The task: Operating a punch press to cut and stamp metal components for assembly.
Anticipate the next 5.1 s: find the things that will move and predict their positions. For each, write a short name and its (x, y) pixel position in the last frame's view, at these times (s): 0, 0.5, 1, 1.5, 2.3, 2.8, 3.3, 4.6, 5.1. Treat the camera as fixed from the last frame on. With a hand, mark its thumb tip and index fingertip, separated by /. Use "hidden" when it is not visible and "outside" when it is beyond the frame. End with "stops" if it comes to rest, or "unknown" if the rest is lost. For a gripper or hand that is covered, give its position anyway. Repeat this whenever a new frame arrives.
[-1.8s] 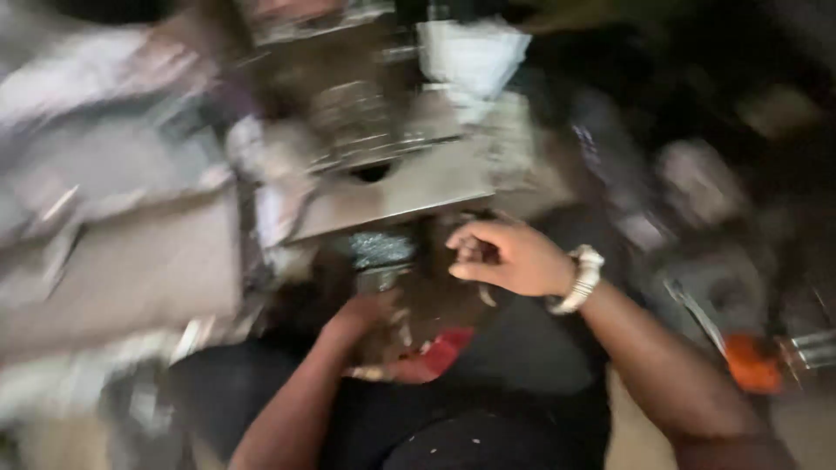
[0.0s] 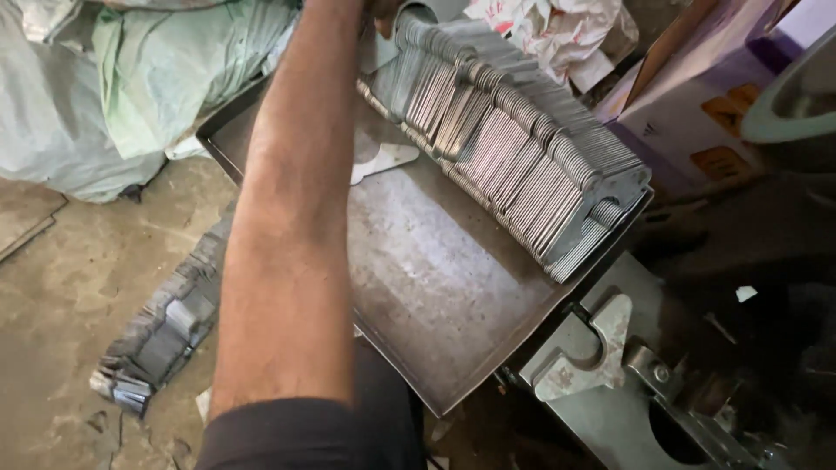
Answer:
small stack of V-shaped metal plates: hidden (393, 27) (402, 27) (435, 271) (435, 281) (541, 327) (598, 297) (600, 330) (600, 330)
grey V-shaped metal plate: hidden hidden hidden hidden hidden hidden hidden (639, 343) outside

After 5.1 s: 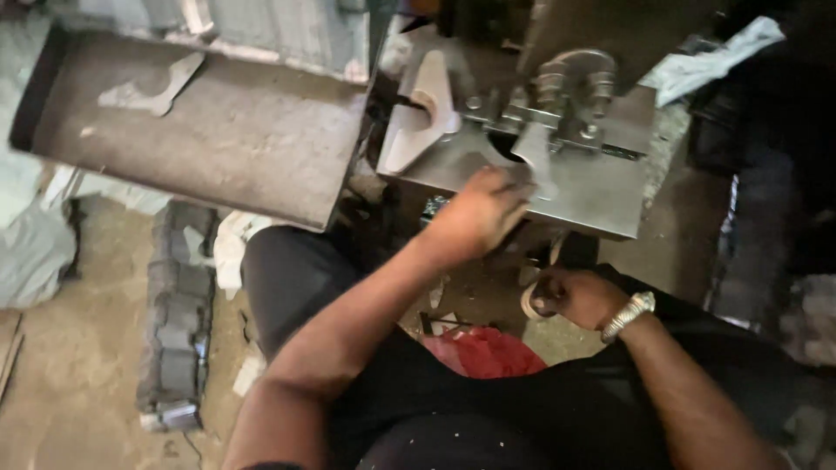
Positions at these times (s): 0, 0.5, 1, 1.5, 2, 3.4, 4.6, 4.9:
grey V-shaped metal plate: (533, 167) (527, 169) (531, 172) (525, 170) (527, 180) (610, 160) (626, 148) (626, 148)
grey V-shaped metal plate: (432, 115) (432, 115) (432, 115) (432, 115) (437, 114) (528, 166) stops
left hand: (519, 214)/(529, 188) (522, 215)/(527, 188) (520, 225)/(533, 197) (533, 210)/(527, 184) (430, 152)/(422, 127) (524, 217)/(530, 192) (426, 154)/(422, 122) (422, 148)/(428, 116)
right hand: (539, 303)/(540, 285) (556, 264)/(571, 252) (560, 191)/(557, 170) (544, 208)/(535, 183) (539, 158)/(531, 170) (627, 147)/(639, 140) (542, 149)/(533, 160) (541, 148)/(529, 158)

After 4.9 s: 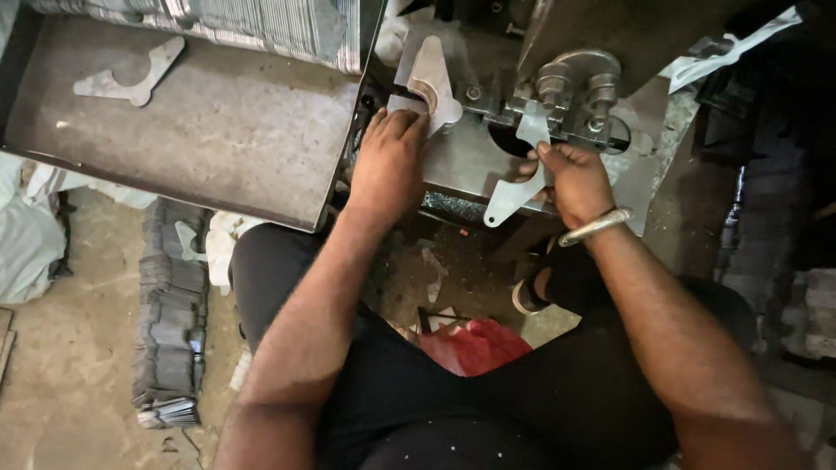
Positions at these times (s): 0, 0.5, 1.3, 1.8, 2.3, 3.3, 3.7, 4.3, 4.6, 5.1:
grey V-shaped metal plate: (529, 166) (526, 174) (615, 159) (632, 146) (632, 146) (632, 146) hidden hidden hidden hidden
grey V-shaped metal plate: (439, 99) (507, 149) (544, 166) (535, 160) (528, 168) (590, 190) (628, 149) stops
grey V-shaped metal plate: hidden (434, 112) (434, 112) (434, 112) (433, 104) (540, 166) (541, 166) (538, 154) (519, 198) (527, 169)
left hand: (417, 146)/(424, 113) (477, 175)/(489, 150) (530, 216)/(537, 187) (529, 209)/(534, 181) (422, 146)/(412, 115) (533, 209)/(536, 179) (534, 212)/(538, 180) (532, 210)/(534, 183) (507, 199)/(505, 160) (420, 141)/(415, 121)
right hand: (542, 146)/(530, 155) (547, 163)/(537, 167) (629, 139)/(644, 136) (540, 211)/(535, 169) (539, 152)/(530, 163) (616, 183)/(609, 182) (646, 133)/(649, 130) (545, 204)/(543, 163) (538, 210)/(538, 200) (537, 148)/(527, 160)

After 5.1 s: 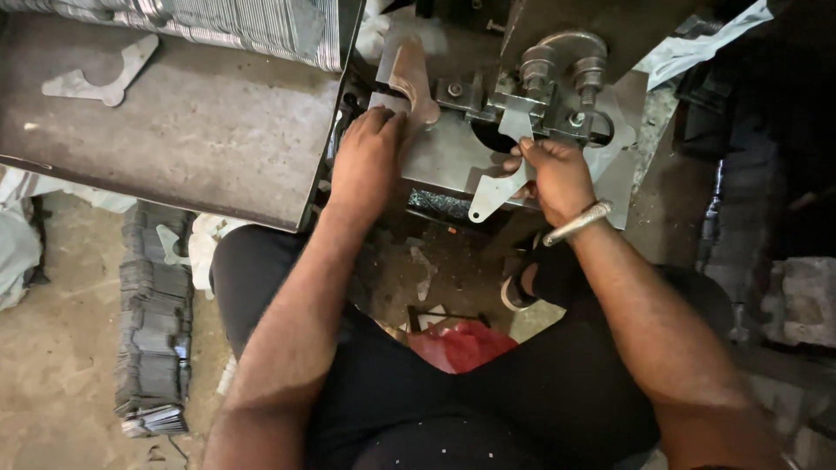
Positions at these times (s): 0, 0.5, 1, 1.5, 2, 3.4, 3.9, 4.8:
grey V-shaped metal plate: (515, 163) (516, 164) (620, 158) stops
rusty V-shaped metal plate: (418, 97) (491, 145) (530, 160) (525, 155) (547, 181) (476, 170) (459, 178) (506, 197)
rusty V-shaped metal plate: hidden (429, 108) (429, 108) (429, 108) (429, 108) hidden hidden (444, 116)
left hand: (407, 137)/(401, 116) (470, 185)/(478, 155) (525, 203)/(533, 175) (518, 205)/(526, 174) (511, 206)/(506, 176) unknown
right hand: (524, 142)/(515, 154) (530, 149)/(522, 157) (643, 143)/(640, 143) (632, 132)/(640, 122) (536, 212)/(525, 187) (480, 157)/(469, 166) (473, 152)/(463, 163) (520, 171)/(505, 176)

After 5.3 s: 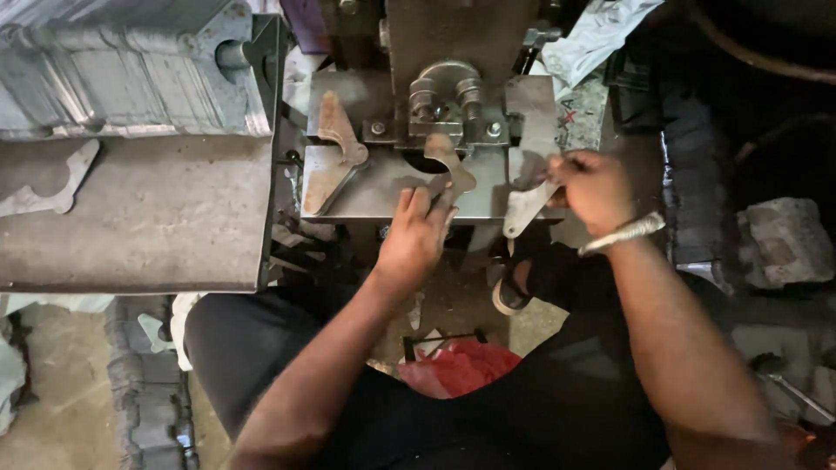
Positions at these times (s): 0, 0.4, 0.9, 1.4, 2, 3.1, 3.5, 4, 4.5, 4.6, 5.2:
rusty V-shaped metal plate: (538, 176) (524, 144) (528, 144) (533, 143) (533, 143) (533, 143) hidden hidden hidden hidden hidden
rusty V-shaped metal plate: (449, 170) (449, 175) (439, 172) (457, 203) (419, 203) (444, 192) (544, 177) (536, 135) (528, 142) (528, 142) hidden
rusty V-shaped metal plate: (346, 150) (346, 150) (346, 150) (346, 150) hidden (395, 180) (451, 177) (448, 175) (434, 177) (437, 204) (404, 215)
left hand: (452, 218)/(451, 190) (441, 241)/(447, 196) (417, 227)/(430, 193) (420, 233)/(430, 214) (389, 236)/(363, 183) (386, 219)/(388, 194) (456, 219)/(456, 195) (454, 221)/(454, 193) (444, 226)/(440, 204) (427, 231)/(423, 205) (310, 208)/(300, 186)
right hand: (549, 162)/(543, 166) (531, 125)/(538, 122) (485, 151)/(496, 146) (469, 163)/(489, 145) (443, 241)/(442, 238) (460, 171)/(453, 181) (562, 158)/(559, 159) (555, 123)/(563, 109) (454, 218)/(438, 189) (447, 226)/(438, 206) (413, 194)/(410, 190)

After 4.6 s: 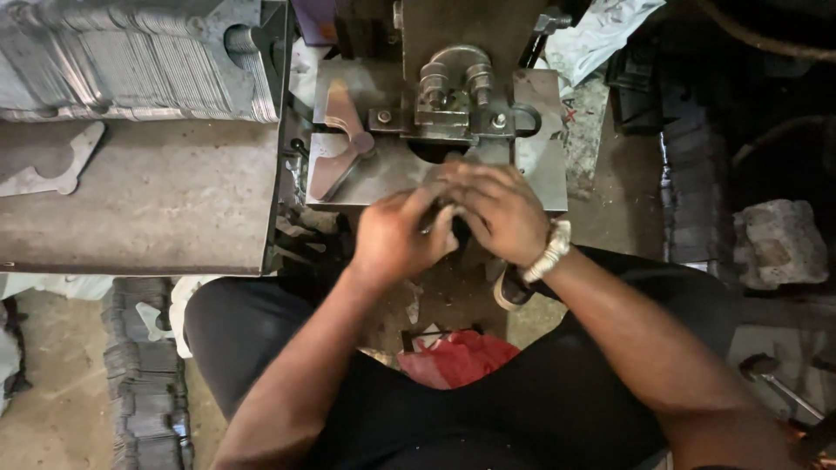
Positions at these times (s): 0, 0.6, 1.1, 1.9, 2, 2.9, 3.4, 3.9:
rusty V-shaped metal plate: (452, 183) (415, 198) (442, 190) (538, 126) (534, 124) (542, 115) stops
rusty V-shaped metal plate: (353, 138) (366, 142) (378, 144) (454, 158) (452, 158) (448, 174) (443, 171) (467, 183)
rusty V-shaped metal plate: hidden hidden hidden (348, 126) (348, 126) (348, 126) (343, 121) (434, 158)
left hand: (441, 209)/(438, 182) (322, 186)/(313, 163) (374, 196)/(388, 164) (451, 205)/(456, 175) (450, 205)/(455, 175) (343, 159)/(333, 132) (340, 161)/(333, 138) (429, 203)/(431, 177)
right hand: (460, 206)/(452, 186) (424, 178)/(422, 175) (456, 165)/(446, 167) (555, 109)/(560, 105) (545, 111)/(556, 107) (452, 157)/(446, 170) (452, 142)/(445, 155) (474, 163)/(473, 165)

